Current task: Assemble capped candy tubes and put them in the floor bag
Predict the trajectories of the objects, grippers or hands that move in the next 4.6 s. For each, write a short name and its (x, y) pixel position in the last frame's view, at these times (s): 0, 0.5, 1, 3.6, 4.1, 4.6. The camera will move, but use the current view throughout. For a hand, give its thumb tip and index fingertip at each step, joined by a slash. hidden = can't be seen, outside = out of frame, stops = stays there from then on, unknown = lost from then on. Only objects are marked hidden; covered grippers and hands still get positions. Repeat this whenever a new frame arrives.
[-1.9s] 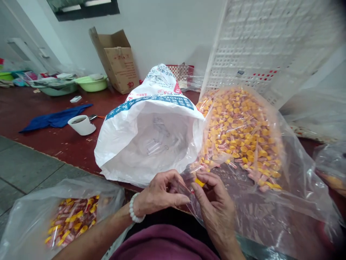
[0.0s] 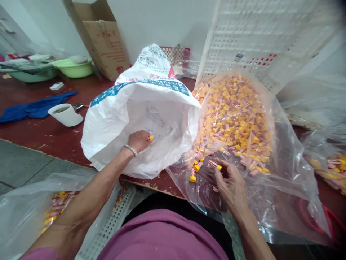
yellow cap with candy: (150, 138) (145, 144) (163, 163) (128, 189) hidden hidden
yellow cap with candy: (215, 165) (189, 166) (177, 166) (138, 196) hidden hidden
clear plastic tube: (155, 160) (145, 150) (160, 169) (128, 206) hidden hidden
clear plastic tube: hidden (156, 145) (171, 169) (137, 209) hidden hidden
left hand: (151, 141)/(150, 141) (159, 150)/(160, 140) (173, 174)/(176, 165) (134, 182)/(144, 191) (64, 195)/(61, 196) (122, 159)/(126, 152)
right hand: (216, 169)/(216, 161) (192, 174)/(195, 163) (182, 171)/(177, 157) (142, 215)/(141, 181) (203, 168)/(207, 163) (191, 170)/(191, 164)

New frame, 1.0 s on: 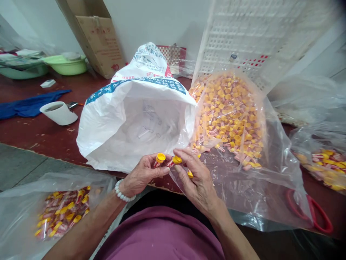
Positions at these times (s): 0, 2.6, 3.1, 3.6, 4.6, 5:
yellow cap with candy: (160, 159) (125, 185) hidden hidden hidden hidden
yellow cap with candy: (175, 161) (136, 192) hidden hidden hidden hidden
yellow cap with candy: hidden hidden hidden (192, 165) (203, 169) (172, 155)
clear plastic tube: (157, 165) (126, 202) hidden hidden hidden hidden
clear plastic tube: (168, 165) (135, 205) hidden hidden hidden hidden
clear plastic tube: hidden hidden hidden hidden (140, 136) (161, 155)
left hand: (170, 169)/(173, 161) (132, 178)/(142, 187) (58, 196)/(55, 197) (119, 157)/(123, 150) (146, 145)/(142, 123) (169, 164)/(169, 142)
right hand: (179, 166)/(174, 152) (140, 210)/(139, 177) (199, 164)/(203, 159) (187, 167)/(188, 160) (200, 168)/(201, 161) (169, 157)/(174, 150)

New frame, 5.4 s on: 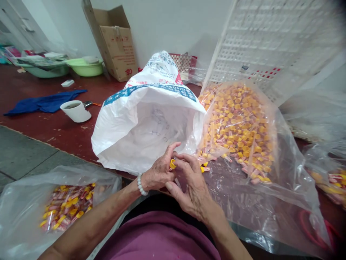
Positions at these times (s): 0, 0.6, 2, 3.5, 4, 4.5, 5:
yellow cap with candy: (172, 165) (166, 160) (174, 173) (180, 173) (128, 175) hidden hidden
yellow cap with candy: hidden hidden (202, 169) (187, 176) (137, 175) hidden hidden
clear plastic tube: (166, 165) (161, 175) (172, 179) (177, 179) hidden hidden hidden
clear plastic tube: hidden (179, 166) (182, 179) (184, 185) hidden hidden hidden
left hand: (181, 177)/(181, 145) (170, 178)/(185, 154) (185, 191)/(189, 176) (193, 186)/(193, 182) (142, 183)/(143, 177) unknown
right hand: (174, 179)/(175, 163) (185, 167)/(189, 158) (201, 175)/(203, 168) (193, 192)/(195, 168) (173, 200)/(180, 172) (195, 162)/(198, 157) (197, 164)/(196, 160)

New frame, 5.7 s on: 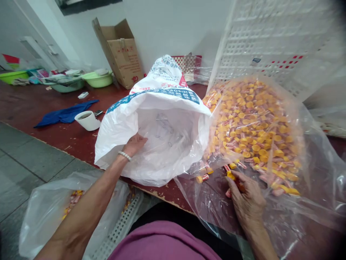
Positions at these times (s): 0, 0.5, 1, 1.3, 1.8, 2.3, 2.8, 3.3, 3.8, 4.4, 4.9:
yellow cap with candy: hidden (243, 179) (231, 175) (190, 173) (198, 204) (196, 183) (202, 193) (210, 205) (197, 190) (193, 190) (186, 187)
yellow cap with candy: hidden hidden hidden hidden hidden (232, 181) (206, 196) (220, 215) (206, 195) (200, 193) (195, 190)
clear plastic tube: hidden hidden (159, 140) (170, 174) (190, 202) (191, 190) (197, 198) (203, 207) (194, 197) (190, 197) (183, 206)
clear plastic tube: hidden hidden hidden hidden hidden hidden (199, 196) hidden hidden (195, 217) (190, 210)
left hand: (146, 139)/(144, 133) (161, 129)/(159, 128) (166, 145)/(166, 138) (185, 185)/(186, 178) (203, 213)/(205, 206) (200, 196)/(197, 184) (212, 210)/(215, 200) (226, 234)/(215, 224) (218, 207)/(213, 209) (210, 202)/(206, 210) (200, 195)/(200, 204)
right hand: (228, 178)/(230, 171) (237, 178)/(241, 173) (230, 179)/(237, 172) (193, 175)/(196, 175) (207, 167)/(207, 158) (237, 189)/(232, 179) (214, 201)/(204, 185) (224, 167)/(218, 155) (188, 221)/(203, 180) (188, 212)/(194, 181) (182, 219)/(196, 176)

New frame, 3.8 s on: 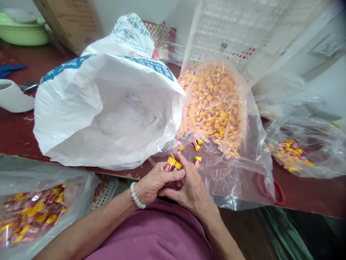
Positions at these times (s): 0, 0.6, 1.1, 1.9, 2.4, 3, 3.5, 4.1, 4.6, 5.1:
yellow cap with candy: (170, 164) (166, 164) (159, 163) (151, 170) (126, 175) hidden hidden hidden hidden hidden
yellow cap with candy: (177, 167) (172, 165) (168, 164) (157, 172) (134, 174) hidden hidden hidden hidden hidden
yellow cap with candy: hidden hidden hidden hidden hidden hidden hidden (178, 152) (156, 158) (154, 157)
clear plastic tube: (167, 170) (163, 170) (157, 180) (148, 189) (122, 197) hidden hidden hidden hidden hidden
clear plastic tube: hidden (168, 186) (163, 181) (156, 189) (130, 195) hidden hidden hidden hidden hidden
clear plastic tube: hidden hidden hidden hidden hidden hidden hidden (136, 131) (144, 176) (148, 166)
left hand: (187, 173)/(184, 176) (180, 171)/(177, 178) (172, 167)/(172, 175) (165, 175)/(164, 182) (137, 181)/(141, 182) (5, 203)/outside (135, 126)/(139, 125) (144, 131)/(141, 124) (153, 164)/(159, 169) (156, 154)/(156, 165)
right hand: (162, 191)/(176, 154) (162, 184)/(167, 156) (156, 191)/(169, 152) (149, 192)/(150, 169) (143, 197)/(150, 156) (189, 161)/(192, 150) (193, 151)/(191, 146) (184, 157)/(182, 147) (155, 167)/(160, 150) (145, 172)/(153, 156)

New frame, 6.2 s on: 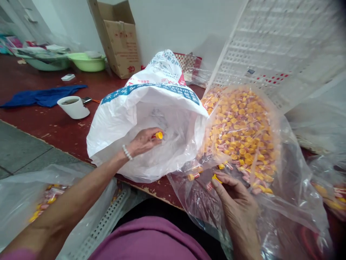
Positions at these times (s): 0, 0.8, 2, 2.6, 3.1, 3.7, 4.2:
yellow cap with candy: (158, 135) (172, 173) hidden hidden hidden hidden hidden
yellow cap with candy: (215, 181) (180, 175) hidden hidden hidden hidden hidden
clear plastic tube: (152, 138) (166, 177) hidden hidden hidden hidden hidden
left hand: (161, 141)/(165, 137) (183, 185)/(179, 184) (74, 190)/(74, 192) (162, 125)/(167, 123) unknown
right hand: (214, 180)/(217, 178) (173, 196)/(181, 177) (195, 178)/(199, 172) (197, 176)/(193, 169) (195, 177)/(193, 166) (195, 176)/(192, 167) (195, 175)/(193, 171)

